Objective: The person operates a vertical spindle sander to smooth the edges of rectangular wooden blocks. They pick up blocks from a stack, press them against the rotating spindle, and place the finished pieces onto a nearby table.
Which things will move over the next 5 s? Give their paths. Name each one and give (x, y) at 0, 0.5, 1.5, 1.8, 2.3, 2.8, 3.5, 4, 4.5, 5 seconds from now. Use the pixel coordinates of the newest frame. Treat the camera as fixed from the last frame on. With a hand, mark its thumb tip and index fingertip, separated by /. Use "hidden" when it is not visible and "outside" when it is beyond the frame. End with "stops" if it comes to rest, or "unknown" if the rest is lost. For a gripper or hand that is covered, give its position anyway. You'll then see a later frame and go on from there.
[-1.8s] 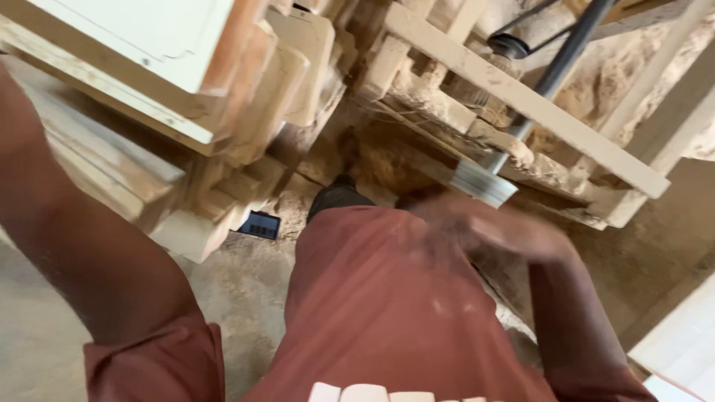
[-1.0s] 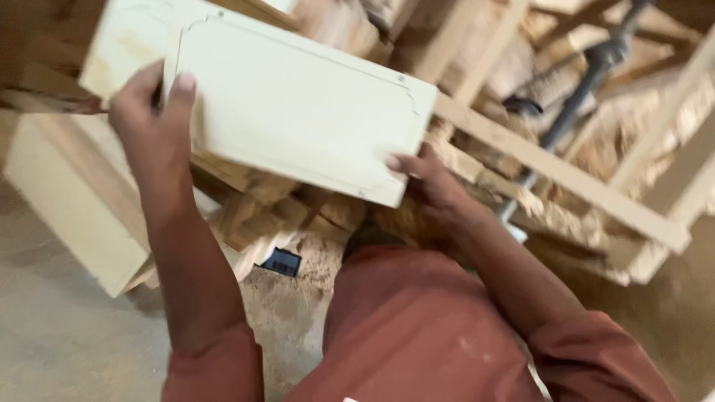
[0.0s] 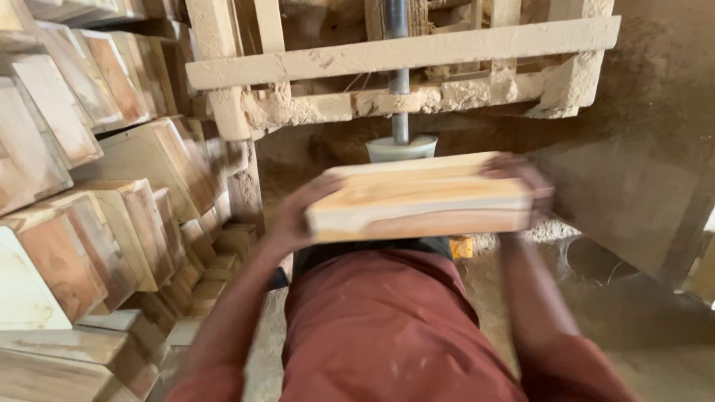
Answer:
wooden block with white face: (419, 199) (520, 203) (422, 262) (371, 236) (402, 228) (411, 197) (511, 197) (393, 194) (335, 216) (395, 249)
left hand: (341, 235)/(340, 186) (404, 214)/(409, 171) (391, 217)/(395, 191) (354, 201)/(358, 173) (372, 193)/(378, 172) (343, 220)/(308, 161) (405, 209)/(408, 163) (325, 206)/(329, 169) (266, 249)/(250, 206) (376, 186)/(390, 169)
right hand: (537, 210)/(497, 177) (686, 226)/(615, 205) (550, 197)/(492, 170) (454, 193)/(401, 173) (466, 175)/(429, 168) (452, 155)/(393, 165) (711, 247)/(613, 212) (517, 204)/(475, 185) (461, 185)/(410, 178) (556, 203)/(505, 140)

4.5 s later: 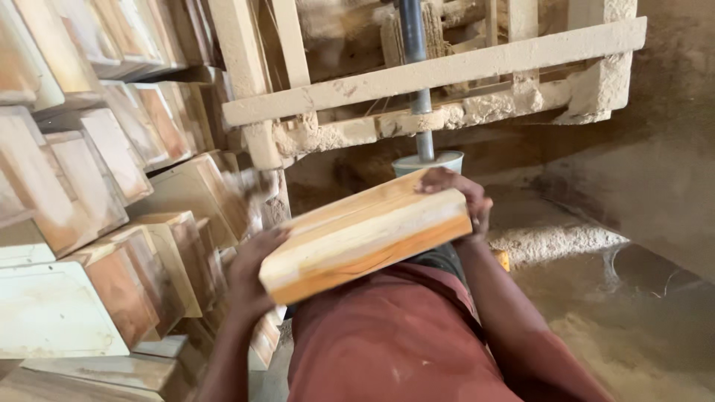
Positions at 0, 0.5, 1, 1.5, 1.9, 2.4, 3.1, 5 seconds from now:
wooden block with white face: (366, 238) (429, 268) (407, 256) (401, 245) (486, 93) outside outside hidden
left hand: (301, 274)/(285, 233) (405, 207)/(418, 189) (382, 198)/(400, 189) (363, 225)/(357, 200) (436, 166)/(410, 113) (487, 181)/(483, 156) (535, 191)/(547, 165) outside
right hand: (493, 200)/(439, 196) (599, 214)/(536, 152) (488, 213)/(449, 194) (440, 176)/(398, 175) (499, 131)/(470, 131) outside outside (111, 93)/(121, 110)

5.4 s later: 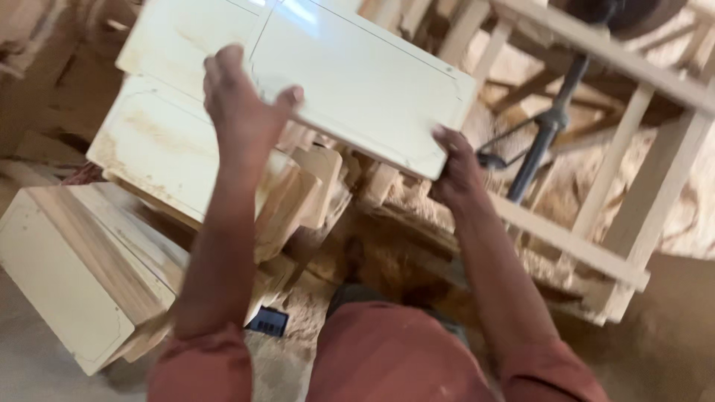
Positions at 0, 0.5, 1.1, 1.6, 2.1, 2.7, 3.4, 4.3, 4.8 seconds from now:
wooden block with white face: (360, 89) (509, 335) (414, 292) (492, 317) (411, 358) (431, 321) (458, 310) (527, 334) (534, 352)
left hand: (300, 82)/(241, 43) (438, 320)/(452, 278) (368, 250)/(376, 248) (423, 297)/(437, 269) (429, 321)/(439, 286) (427, 301)/(438, 275) (412, 293)/(414, 245) (451, 313)/(467, 283) (452, 313)/(467, 287)
right hand: (442, 134)/(428, 132) (640, 392)/(572, 342) (529, 342)/(481, 310) (599, 365)/(555, 333) (506, 307)/(478, 299) (511, 320)/(468, 303) (495, 291)/(462, 284) (610, 354)/(593, 343) (640, 382)/(612, 372)

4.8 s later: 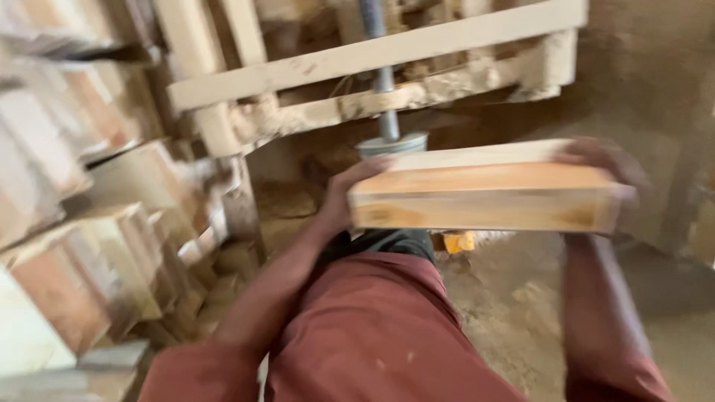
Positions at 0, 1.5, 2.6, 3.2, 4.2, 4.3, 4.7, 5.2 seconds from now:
wooden block with white face: (480, 188) (356, 226) (422, 175) (313, 218) outside (691, 268) outside outside
left hand: (385, 205)/(382, 169) (339, 206)/(342, 184) (361, 217)/(346, 171) (282, 247)/(264, 209) (624, 295)/(698, 260) (648, 300)/(707, 289) (641, 234)/(687, 212) (535, 169)/(561, 139)
right hand: (603, 145)/(573, 147) (430, 185)/(393, 167) (524, 159)/(487, 129) (371, 178)/(341, 172) (615, 232)/(603, 206) (658, 270)/(650, 242) outside outside

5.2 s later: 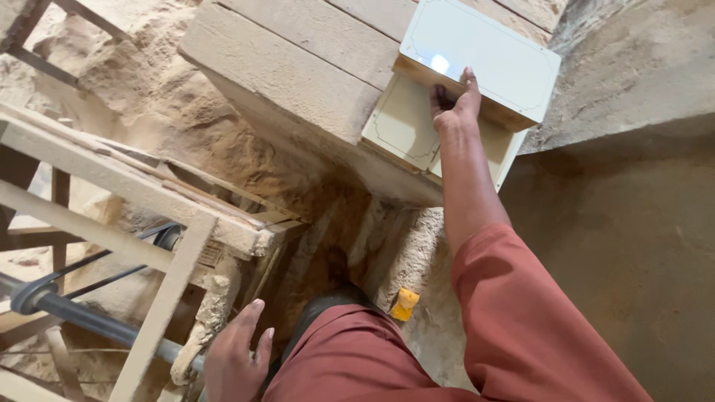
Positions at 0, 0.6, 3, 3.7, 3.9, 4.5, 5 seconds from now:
wooden block with white face: (478, 61) (468, 81) hidden hidden hidden hidden hidden
left hand: (270, 329)/(259, 301) (237, 376)/(223, 352) outside outside outside outside outside
right hand: (473, 61)/(458, 75) (422, 121)/(420, 108) outside outside outside outside outside

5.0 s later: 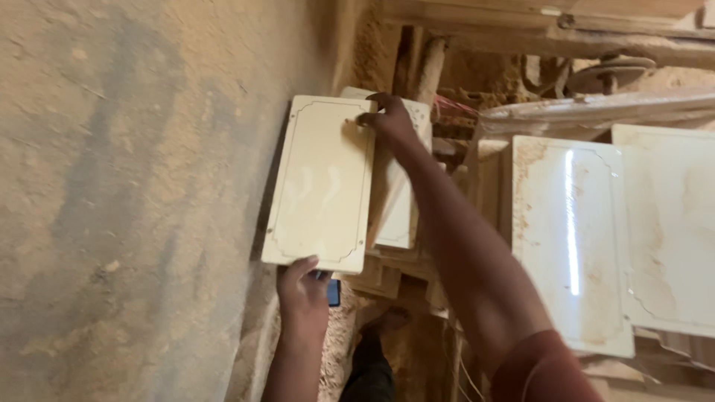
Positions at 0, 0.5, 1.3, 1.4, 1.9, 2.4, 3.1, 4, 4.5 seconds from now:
wooden block with white face: (322, 182) (333, 257) outside outside outside outside outside outside outside
left hand: (312, 260)/(307, 242) (302, 344)/(298, 296) outside/(696, 343) outside outside outside outside outside outside
right hand: (353, 116)/(362, 93) (389, 208)/(412, 174) outside outside outside outside outside outside outside

